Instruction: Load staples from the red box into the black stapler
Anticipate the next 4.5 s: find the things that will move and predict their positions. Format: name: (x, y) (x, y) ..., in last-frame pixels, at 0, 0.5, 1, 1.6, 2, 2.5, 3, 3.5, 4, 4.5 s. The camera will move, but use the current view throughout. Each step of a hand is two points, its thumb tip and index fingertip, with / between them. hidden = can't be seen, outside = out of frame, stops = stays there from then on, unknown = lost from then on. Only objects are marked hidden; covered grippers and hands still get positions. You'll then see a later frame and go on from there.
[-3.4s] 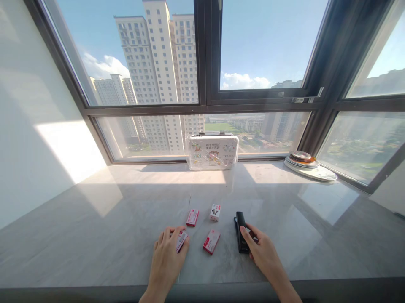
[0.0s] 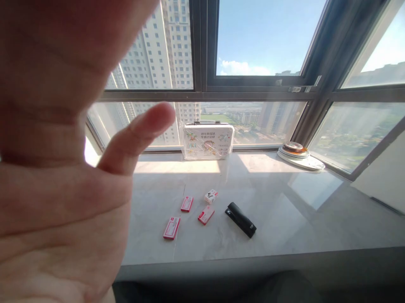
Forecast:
black stapler: (240, 220) (240, 220) (240, 220) (239, 218) (239, 220) (240, 219) (242, 220) (227, 217) (227, 218) (232, 217)
red box with white label: (171, 227) (171, 227) (171, 227) (178, 230) (186, 235) (202, 219) (199, 220) (201, 218) (196, 215) (191, 212)

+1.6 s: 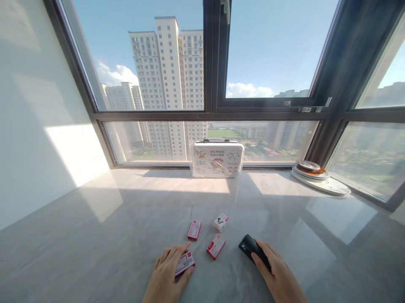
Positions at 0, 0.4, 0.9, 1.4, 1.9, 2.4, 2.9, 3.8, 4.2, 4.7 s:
black stapler: (255, 253) (255, 255) (257, 255) (259, 256) (242, 253) (242, 254) (247, 253) (230, 246) (243, 244) (242, 244)
red staple box: (216, 247) (216, 247) (216, 247) (216, 247) (216, 247) (216, 247) (216, 247) (228, 278) (224, 268) (231, 273)
red box with white label: (184, 263) (194, 272) (213, 252) (209, 253) (211, 251) (205, 246) (199, 242) (192, 233) stops
left hand: (190, 266)/(192, 244) (199, 294)/(199, 252) (221, 273)/(218, 237) (209, 268)/(217, 241) (220, 276)/(235, 258) (215, 272)/(226, 253) (198, 251)/(199, 238) (229, 297)/(232, 260) (219, 285)/(220, 259) (221, 287)/(220, 269)
right hand: (255, 254)/(252, 242) (257, 259)/(256, 243) (258, 259)/(258, 244) (262, 256)/(260, 246) (241, 255)/(236, 245) (242, 256)/(235, 242) (249, 258)/(244, 246) (222, 246)/(217, 236) (280, 234)/(271, 230) (238, 260)/(244, 273)

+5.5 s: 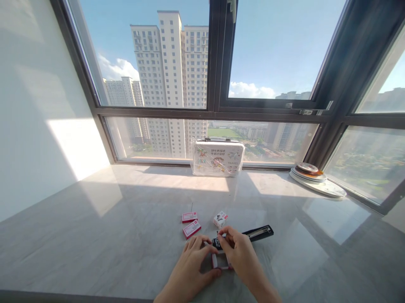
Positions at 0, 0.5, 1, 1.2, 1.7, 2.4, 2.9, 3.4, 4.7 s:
black stapler: (239, 238) (239, 238) (242, 238) (235, 238) (234, 234) (235, 234) (238, 232) (233, 227) (238, 251)
red staple box: (222, 261) (230, 259) (228, 261) (228, 261) (218, 257) (188, 244) (182, 230) (211, 237) (220, 252)
red box with white label: (192, 229) (192, 229) (192, 229) (192, 229) (192, 229) (184, 237) hidden hidden hidden
red box with white label: (189, 217) (189, 217) (189, 217) (189, 217) (189, 217) (189, 217) (191, 216) (205, 218) (218, 226)
small white printed box: (220, 220) (220, 220) (220, 220) (220, 220) (220, 220) (220, 220) (220, 220) (216, 220) (226, 234)
left hand: (218, 276)/(220, 256) (210, 255)/(204, 268) (219, 255)/(222, 248) (219, 250)/(222, 249) (223, 266)/(219, 258) (192, 247)/(191, 234) (186, 234)/(189, 211) (215, 238)/(208, 219) (224, 255)/(228, 234)
right hand: (220, 236)/(218, 240) (243, 249)/(250, 271) (266, 238)/(263, 234) (245, 226)/(243, 224) (230, 238)/(235, 233) (233, 237)/(237, 232) (237, 234)/(240, 230) (225, 218)/(229, 220) (239, 244)/(236, 242)

